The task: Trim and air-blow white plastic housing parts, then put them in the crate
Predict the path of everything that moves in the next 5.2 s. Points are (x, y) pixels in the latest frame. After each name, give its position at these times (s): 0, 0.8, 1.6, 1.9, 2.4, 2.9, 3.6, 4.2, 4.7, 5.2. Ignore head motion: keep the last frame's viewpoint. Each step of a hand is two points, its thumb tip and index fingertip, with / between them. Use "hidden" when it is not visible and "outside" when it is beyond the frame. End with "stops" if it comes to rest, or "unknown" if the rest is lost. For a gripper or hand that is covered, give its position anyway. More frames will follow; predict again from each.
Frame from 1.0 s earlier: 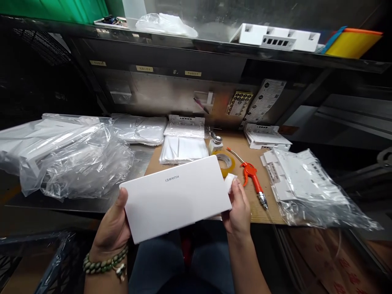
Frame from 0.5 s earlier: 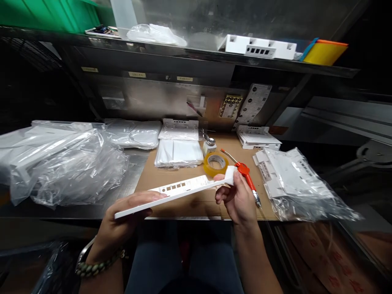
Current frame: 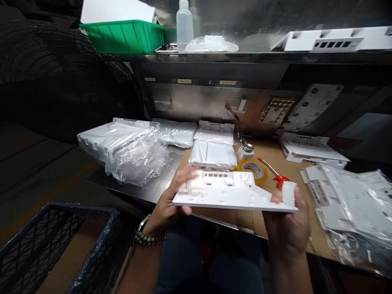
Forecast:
white plastic housing: (230, 193) (208, 180) (203, 182) (187, 181) (186, 191) (199, 208) (203, 206) (196, 196) (88, 219) (73, 272)
red air blow gun: (281, 180) (281, 180) (281, 180) (281, 180) (281, 180) (281, 180) (281, 180) (281, 180) (262, 205) (240, 237)
small white wipe: (288, 193) (231, 200) (202, 216) (250, 191) (252, 185) (246, 165) (206, 174) (248, 165) (247, 171) (247, 171)
left hand: (192, 212)/(196, 174) (180, 170)/(194, 161) (173, 172)/(188, 167) (154, 171)/(166, 167) (153, 178)/(166, 167) (166, 195)/(174, 180) (195, 193)/(192, 173) (156, 188)/(170, 172) (147, 200)/(159, 188) (114, 263)/(128, 243)
right hand: (297, 187)/(284, 199) (230, 209)/(227, 195) (209, 218)/(202, 215) (258, 194)/(255, 189) (258, 185)/(254, 182) (254, 168)/(250, 164) (213, 181)/(208, 174) (249, 160)/(254, 162) unknown

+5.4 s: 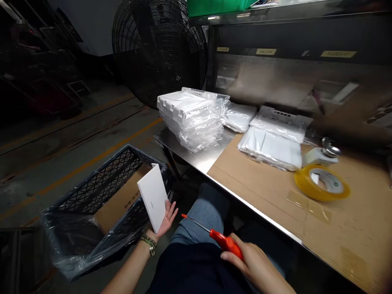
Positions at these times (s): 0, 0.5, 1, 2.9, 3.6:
white plastic housing: (153, 196) (154, 196) (158, 201) (216, 202) (360, 223)
red air blow gun: (227, 243) (245, 247) (237, 257) outside (389, 200)
left hand: (161, 208)/(165, 201) (161, 211)/(165, 203) (150, 209)/(147, 202) (200, 189)/(205, 182) (276, 161)/(277, 156)
right hand: (220, 255)/(229, 257) (239, 261)/(247, 265) (232, 269)/(240, 269) outside outside

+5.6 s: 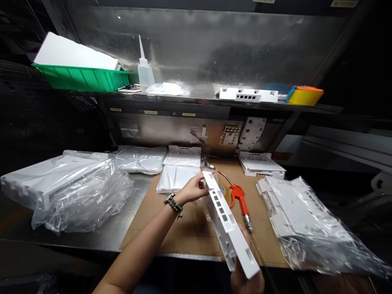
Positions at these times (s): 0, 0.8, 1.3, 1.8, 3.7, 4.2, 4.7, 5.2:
white plastic housing: (228, 225) (224, 210) (213, 196) (94, 157) hidden hidden hidden (76, 169)
white plastic housing: hidden hidden hidden hidden hidden hidden (377, 184) (146, 225)
clear plastic bag: (209, 200) (225, 212) (226, 202) (136, 152) hidden hidden hidden (79, 173)
left hand: (210, 190)/(217, 174) (233, 244)/(244, 202) (233, 270)/(253, 251) (117, 181)/(129, 173) unknown
right hand: (238, 258)/(239, 234) (257, 235)/(259, 219) (220, 231)/(221, 206) (150, 158)/(155, 148) unknown

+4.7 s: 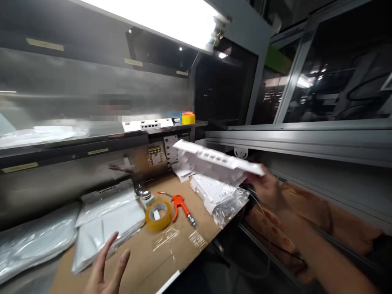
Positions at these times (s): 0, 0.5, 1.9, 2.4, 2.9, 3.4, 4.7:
white plastic housing: (216, 162) outside (106, 293) outside outside outside outside
left hand: (124, 250)/(109, 232) outside outside outside outside outside outside
right hand: (247, 172)/(245, 167) (143, 256)/(124, 255) (169, 245)/(165, 226) (172, 257)/(163, 246) (172, 255)/(164, 245) (169, 257)/(162, 247) (153, 212)/(158, 211)

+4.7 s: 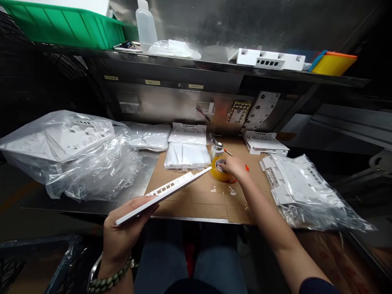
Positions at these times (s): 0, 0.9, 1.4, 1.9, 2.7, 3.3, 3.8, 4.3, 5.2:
white plastic housing: (165, 194) (160, 189) (167, 189) (174, 188) (193, 179) (175, 178) (169, 178) (166, 178) (157, 189)
small white wipe: (220, 166) (218, 145) (192, 175) (189, 183) (248, 182) (192, 198) (155, 221) (160, 213) (207, 186)
left hand: (157, 207)/(154, 202) (154, 202)/(151, 197) (164, 206)/(169, 199) (167, 207)/(172, 200) (133, 180)/(166, 170) (157, 177)/(161, 163) (155, 181)/(159, 164) (153, 183)/(151, 164) (124, 200)/(126, 176)
right hand: (219, 163)/(222, 164) (221, 144)/(219, 145) (194, 180)/(189, 179) (197, 180)/(193, 180) (252, 177)/(243, 177) (190, 200)/(187, 191) (162, 220)/(157, 218) (167, 212)/(164, 209) (213, 185)/(209, 182)

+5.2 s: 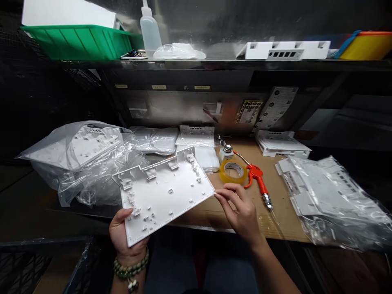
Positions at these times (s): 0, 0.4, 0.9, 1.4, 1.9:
white plastic housing: (164, 194) (168, 215) (185, 216) (191, 205) (198, 201)
small white wipe: (215, 193) (223, 168) (223, 170) (188, 175) (224, 157)
left hand: (131, 206)/(134, 181) (133, 230)/(135, 196) (147, 232)/(160, 191) (197, 213)/(176, 179) (187, 209)/(170, 181)
right hand: (222, 192)/(217, 189) (228, 170)/(224, 168) (229, 172)/(226, 170) (197, 176)/(194, 172) (229, 160)/(228, 156)

